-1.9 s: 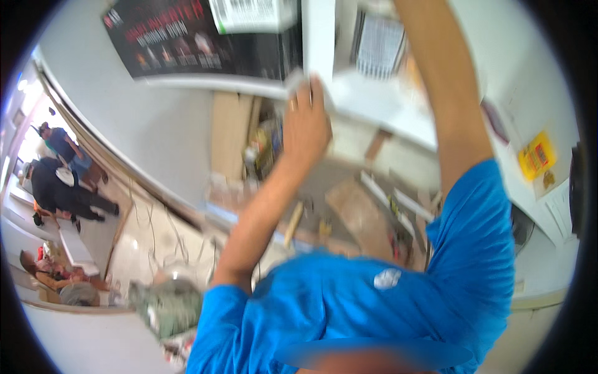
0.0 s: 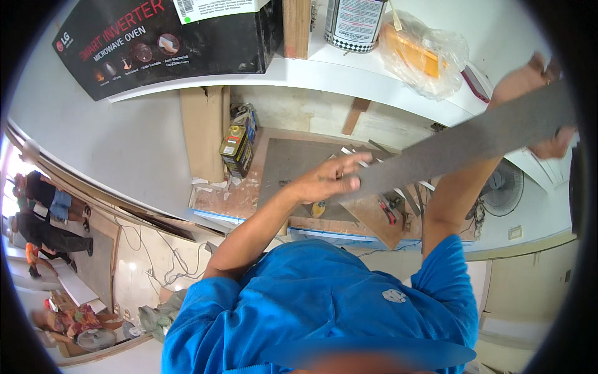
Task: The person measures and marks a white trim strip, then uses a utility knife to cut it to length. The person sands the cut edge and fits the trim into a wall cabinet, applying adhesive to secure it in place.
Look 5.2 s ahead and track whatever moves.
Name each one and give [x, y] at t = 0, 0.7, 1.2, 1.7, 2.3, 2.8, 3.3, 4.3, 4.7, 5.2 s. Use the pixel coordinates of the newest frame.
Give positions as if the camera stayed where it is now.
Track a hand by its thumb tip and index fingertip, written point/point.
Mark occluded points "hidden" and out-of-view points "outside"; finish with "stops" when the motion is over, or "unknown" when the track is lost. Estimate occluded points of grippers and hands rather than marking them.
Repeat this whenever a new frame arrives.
long trim strip, white with gray back: [458, 147] [377, 226] [367, 212] [364, 193] stops
clear plastic bottle of yellow adhesive: [319, 209] [319, 209] [319, 209] [319, 209] [319, 206] [310, 208] [291, 174] [194, 120] hidden hidden
left hand: [358, 182]/[366, 171] [284, 219]/[282, 216] [314, 162]/[310, 156] [235, 249]/[231, 251] [243, 293]/[241, 295] [275, 250]/[272, 246] [306, 180]/[280, 146] [174, 138]/[187, 113] unknown

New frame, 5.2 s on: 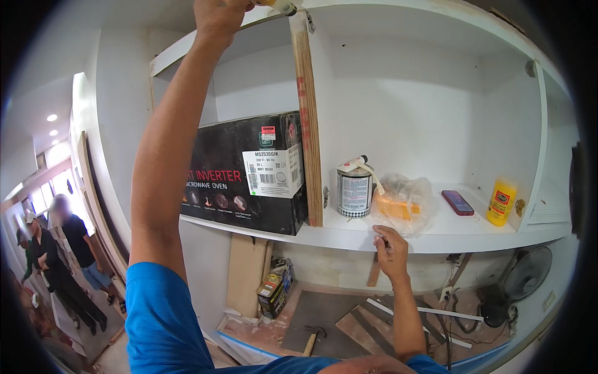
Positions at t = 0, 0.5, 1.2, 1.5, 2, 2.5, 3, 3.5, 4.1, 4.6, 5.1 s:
clear plastic bottle of yellow adhesive: [266, 2] [274, 10] [279, 23] [256, 24] outside [268, 1] outside [266, 1] stops
left hand: outside [274, 1]/outside outside outside outside outside outside outside outside outside outside

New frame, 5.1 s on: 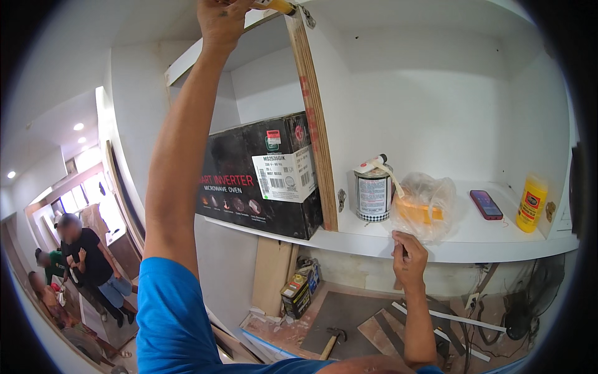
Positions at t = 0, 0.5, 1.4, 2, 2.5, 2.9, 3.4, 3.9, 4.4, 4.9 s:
clear plastic bottle of yellow adhesive: [263, 3] [253, 7] [247, 27] [253, 60] [254, 5] [264, 3] [264, 5] [252, 6] [264, 76] [268, 71]
left hand: outside [259, 6]/outside [263, 35]/[250, 24] [270, 59]/[246, 45] [254, 3]/outside outside outside [261, 7]/outside [275, 85]/[259, 67] [279, 86]/[264, 64]

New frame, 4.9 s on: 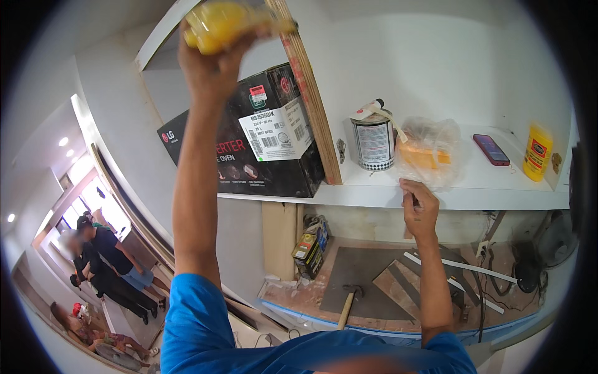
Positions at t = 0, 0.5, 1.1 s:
clear plastic bottle of yellow adhesive: [235, 25] [224, 24] [258, 101]
left hand: [251, 39]/[229, 19] [251, 45]/[220, 23] [275, 100]/[240, 75]

